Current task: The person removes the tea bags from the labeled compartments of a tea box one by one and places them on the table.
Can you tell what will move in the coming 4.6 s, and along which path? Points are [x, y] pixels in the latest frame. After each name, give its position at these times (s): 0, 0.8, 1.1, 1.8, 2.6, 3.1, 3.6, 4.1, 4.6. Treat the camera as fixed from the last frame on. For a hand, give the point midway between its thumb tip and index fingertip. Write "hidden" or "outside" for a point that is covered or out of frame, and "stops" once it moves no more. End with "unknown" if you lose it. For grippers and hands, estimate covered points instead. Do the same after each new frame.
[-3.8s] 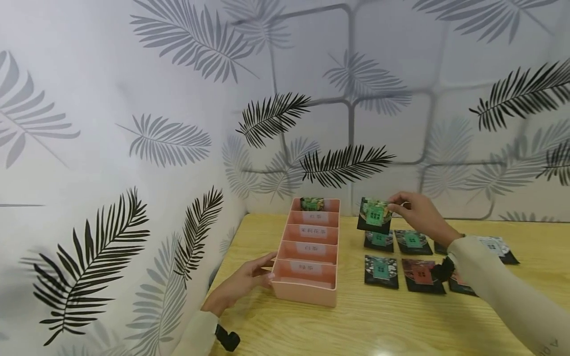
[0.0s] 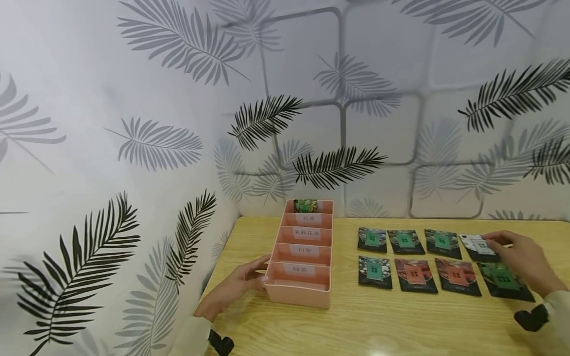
green and black tea bag: [305, 206] [305, 206] [305, 206] [305, 206] [300, 207] [304, 205] [311, 196] [319, 199] [332, 210]
right hand: [469, 233] [408, 214] [381, 207] [325, 199] [306, 204] [307, 197] [318, 184] [326, 186] [339, 196]

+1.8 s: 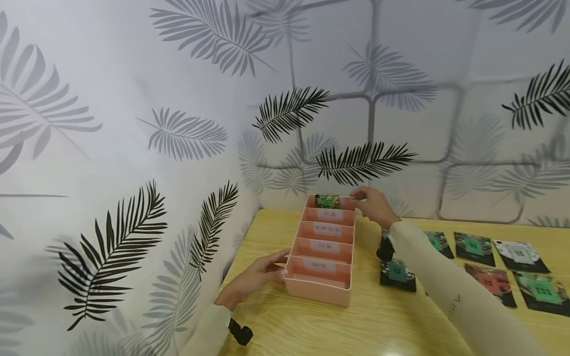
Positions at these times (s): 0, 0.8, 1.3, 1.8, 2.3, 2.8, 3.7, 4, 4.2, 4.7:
green and black tea bag: [328, 202] [321, 203] [325, 201] [334, 192] [342, 196] [356, 208] [393, 239] [409, 254] [423, 266] [462, 297]
right hand: [347, 196] [327, 200] [329, 193] [340, 181] [349, 183] [363, 193] [397, 222] [413, 235] [427, 246] [462, 270]

